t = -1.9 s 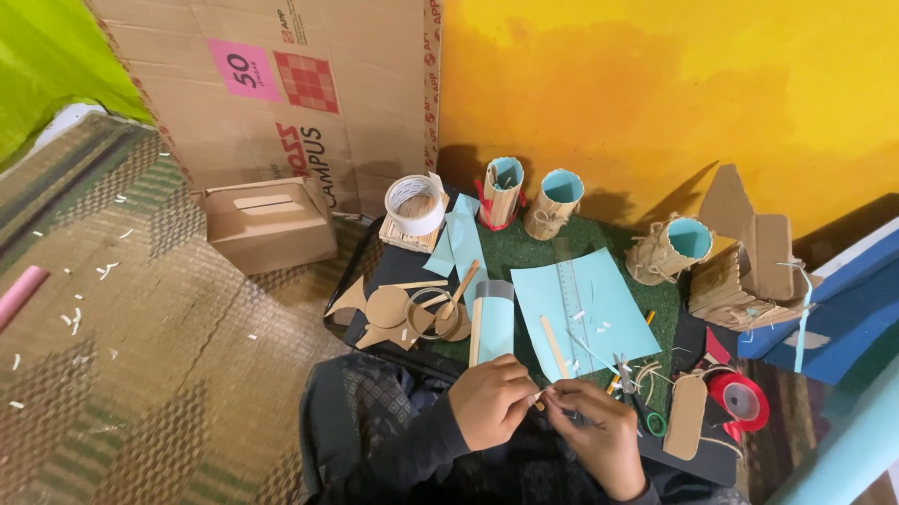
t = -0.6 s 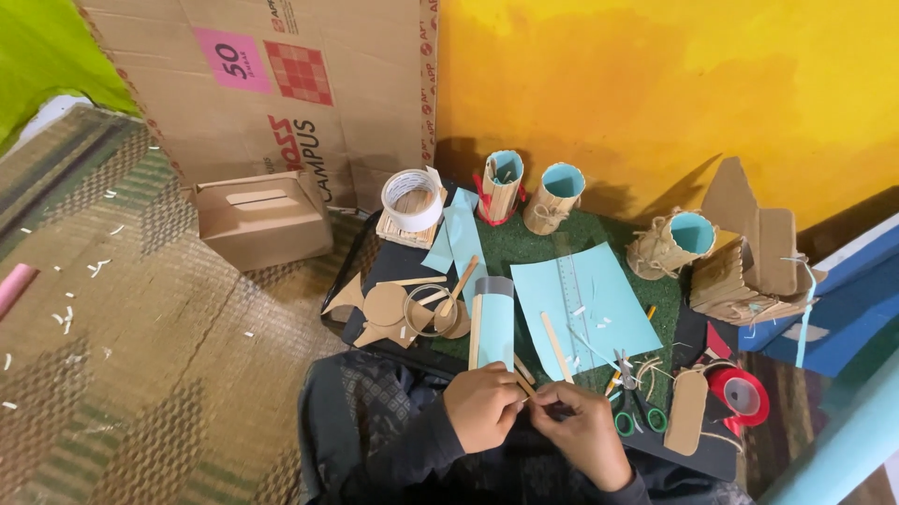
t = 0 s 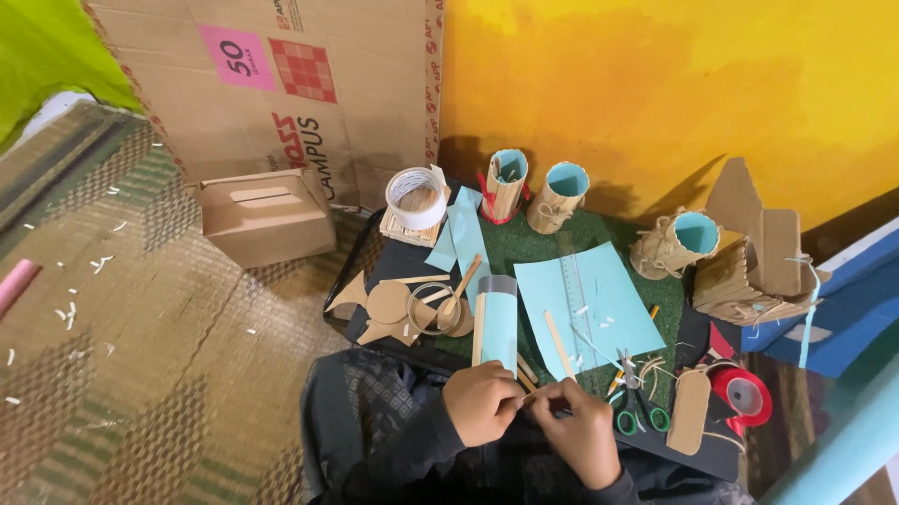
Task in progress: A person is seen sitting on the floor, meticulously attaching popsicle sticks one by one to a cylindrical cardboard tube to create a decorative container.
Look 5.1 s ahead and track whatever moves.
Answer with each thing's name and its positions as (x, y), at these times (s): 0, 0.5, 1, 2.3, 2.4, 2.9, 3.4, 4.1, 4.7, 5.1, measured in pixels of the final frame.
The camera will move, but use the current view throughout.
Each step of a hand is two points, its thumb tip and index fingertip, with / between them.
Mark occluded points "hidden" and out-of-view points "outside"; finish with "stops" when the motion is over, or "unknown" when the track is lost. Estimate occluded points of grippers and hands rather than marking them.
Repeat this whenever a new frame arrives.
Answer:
wooden popsicle stick: (528, 398) (531, 386) (515, 403) (513, 347) (514, 347) (513, 355) (518, 359) (521, 364) (562, 377) (535, 352)
left hand: (511, 401)/(513, 405) (520, 391)/(525, 389) (533, 389)/(534, 386) (534, 367)/(529, 367) (534, 369)/(526, 372) (535, 372)/(517, 382) (537, 373)/(519, 380) (526, 375)/(524, 378) (522, 370)/(518, 366) (483, 342)/(479, 342)
right hand: (541, 400)/(547, 400) (561, 384)/(560, 373) (552, 373)/(551, 368) (546, 388)/(543, 373) (542, 390)/(541, 379) (541, 394)/(544, 386) (546, 391)/(547, 385) (624, 342)/(634, 307) (565, 375)/(558, 379) (545, 356)/(534, 348)

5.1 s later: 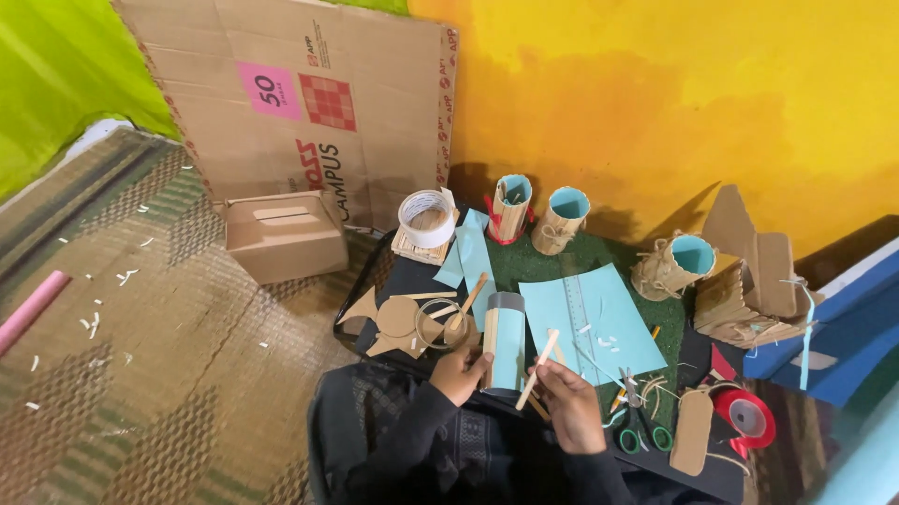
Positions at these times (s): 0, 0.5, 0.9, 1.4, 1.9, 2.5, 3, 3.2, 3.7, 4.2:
blue tube with grey rim, partly covered in popsicle sticks: (503, 344) (519, 354) (529, 362) (530, 367) (530, 371) (530, 368) (525, 366) (526, 368) (531, 372) (544, 386)
wooden popsicle stick: (538, 369) (534, 384) (546, 387) (546, 387) (545, 387) (549, 385) (543, 383) (542, 385) (541, 387) (546, 401)
left hand: (487, 358)/(483, 359) (504, 371)/(502, 348) (525, 395)/(511, 332) (530, 394)/(513, 337) (533, 397)/(514, 342) (536, 397)/(512, 338) (533, 395)/(506, 339) (531, 397)/(509, 341) (526, 400)/(516, 348) (529, 407)/(536, 365)
right hand: (547, 373)/(537, 365) (543, 384)/(533, 375) (551, 394)/(550, 385) (548, 395)/(545, 389) (547, 394)/(542, 394) (561, 394)/(550, 392) (548, 391)/(539, 390) (544, 391)/(540, 395) (541, 393)/(559, 387) (569, 381)/(596, 341)

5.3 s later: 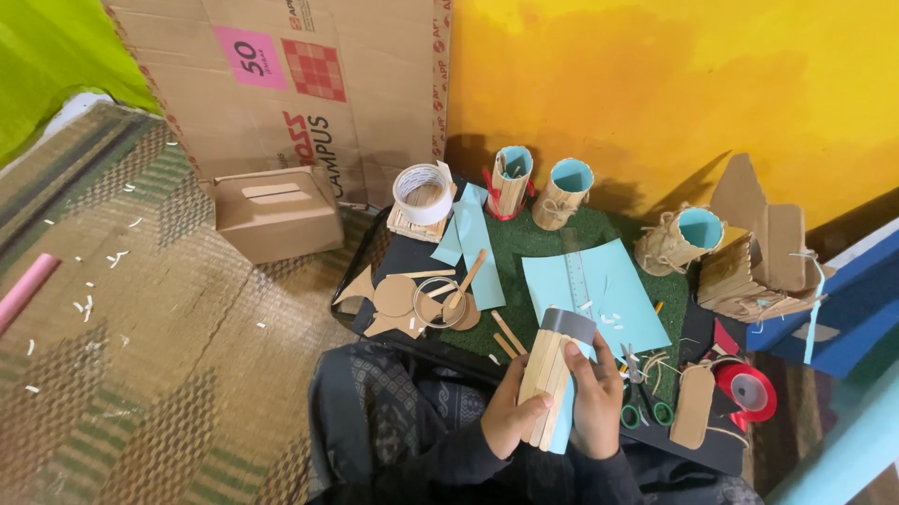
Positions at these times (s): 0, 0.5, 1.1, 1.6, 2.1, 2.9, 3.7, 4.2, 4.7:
blue tube with grey rim, partly covered in popsicle sticks: (555, 380) (551, 381) (533, 356) (519, 345) (499, 345) (484, 329) (473, 324) stops
wooden popsicle stick: (556, 394) (554, 394) (540, 368) (526, 356) (503, 356) (491, 338) hidden hidden hidden
wooden popsicle stick: (507, 348) (507, 348) hidden hidden hidden (522, 371) (543, 349) (539, 354) (533, 356)
left hand: (542, 403)/(544, 359) (539, 403)/(540, 359) (527, 375)/(521, 337) (516, 370)/(505, 324) (494, 367)/(490, 332) (480, 345)/(467, 319) (513, 363)/(513, 355) (529, 379)/(518, 390) (524, 381)/(511, 396)
right hand: (574, 352)/(583, 329) (579, 349)/(575, 329) (557, 374)/(562, 326) (524, 405)/(539, 345) (506, 405)/(521, 350) (540, 396)/(537, 384) (549, 395)/(549, 382) (531, 402)/(539, 393) (528, 401)/(535, 402)

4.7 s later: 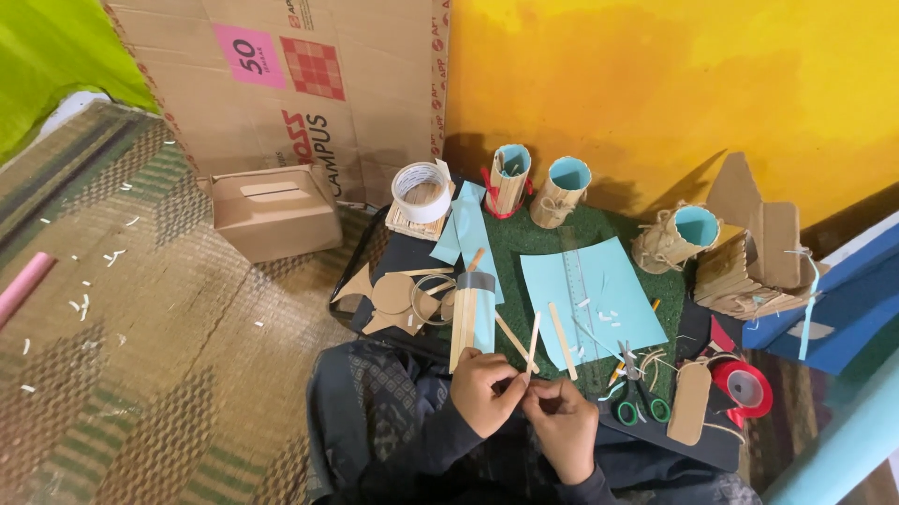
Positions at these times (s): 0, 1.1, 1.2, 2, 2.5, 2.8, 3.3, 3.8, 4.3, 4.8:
wooden popsicle stick: (532, 352) (534, 353) (533, 348) (521, 356) (518, 361) (519, 363) (510, 357) (501, 358) (524, 366) (519, 379)
left hand: (524, 377)/(510, 392) (526, 376)/(517, 388) (525, 377)/(524, 379) (529, 381)/(530, 377) (527, 386)/(526, 381) (527, 387)/(526, 379) (518, 371)/(513, 372) (501, 372)/(504, 371) (512, 384)/(525, 361) (506, 383)/(519, 351)
right hand: (527, 397)/(534, 398) (535, 399)/(542, 382) (541, 393)/(542, 374) (541, 394)/(538, 389) (538, 395)/(538, 395) (538, 391)/(538, 391) (546, 391)/(544, 378) (595, 335)/(608, 325) (630, 330)/(629, 308) (558, 394)/(554, 381)

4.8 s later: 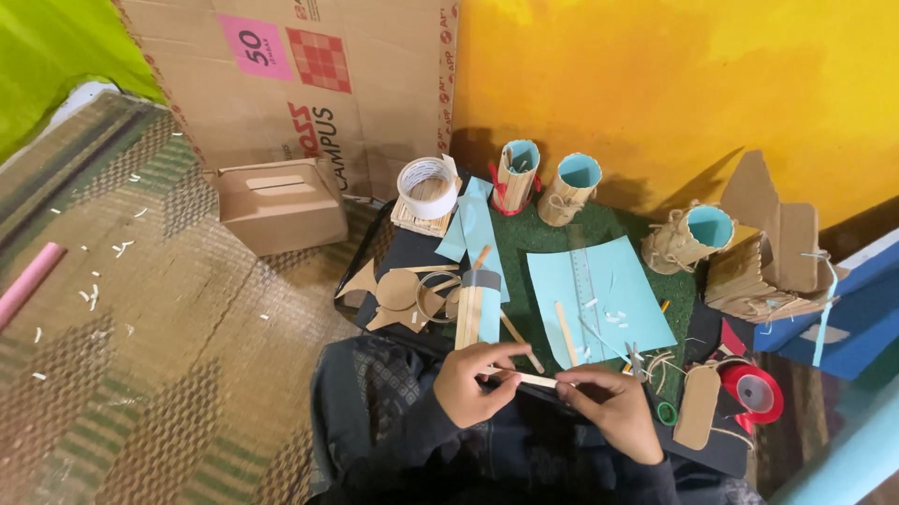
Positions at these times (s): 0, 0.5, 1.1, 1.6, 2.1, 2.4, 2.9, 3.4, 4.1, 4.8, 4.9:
blue tube with grey rim, partly covered in popsicle sticks: (479, 316) (479, 316) (479, 316) (479, 316) (479, 316) (479, 316) (479, 316) (476, 320) (504, 339) stops
wooden popsicle stick: (525, 377) (507, 369) (506, 373) (501, 361) (485, 348) (496, 358) (524, 381) (522, 349) (519, 356) stops
left hand: (513, 382)/(526, 349) (532, 383)/(533, 377) (528, 386)/(530, 381) (519, 373)/(521, 368) (498, 358)/(500, 358) (505, 371)/(507, 372) (526, 389)/(528, 390) (469, 327)/(458, 326) (503, 355)/(486, 321) stops
right hand: (564, 393)/(560, 381) (543, 396)/(546, 388) (538, 396)/(541, 392) (546, 393)/(546, 365) (613, 341)/(621, 341) (636, 331)/(642, 311) (537, 404)/(524, 401) (526, 378)/(519, 372) (522, 391)/(520, 377) stops

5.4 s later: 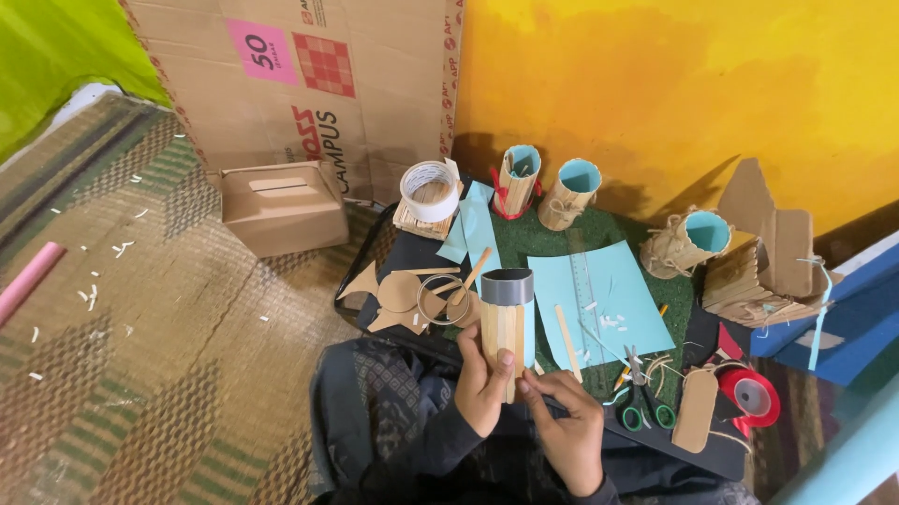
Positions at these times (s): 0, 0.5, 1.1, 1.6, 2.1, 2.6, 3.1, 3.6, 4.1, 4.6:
blue tube with grey rim, partly covered in popsicle sticks: (507, 335) (507, 338) (509, 345) (542, 371) (544, 375) (543, 370) (509, 336) (505, 336) (501, 334) (495, 320)
wooden popsicle stick: (520, 353) (519, 356) (515, 360) (538, 387) (540, 389) (542, 385) (516, 348) (507, 348) (508, 344) (511, 332)
left hand: (508, 354)/(490, 323) (507, 354)/(490, 325) (504, 356)/(494, 328) (528, 383)/(523, 352) (533, 386)/(526, 356) (531, 379)/(525, 354) (503, 348)/(492, 323) (496, 349)/(484, 324) (497, 343)/(483, 324) (495, 336)/(478, 312)
right hand: (522, 391)/(524, 380) (520, 392)/(525, 381) (522, 400)/(524, 383) (557, 362)/(564, 324) (559, 355)/(563, 329) (545, 365)/(554, 332) (533, 378)/(544, 338) (510, 387)/(528, 349) (504, 389)/(520, 353) (518, 367)/(520, 343)

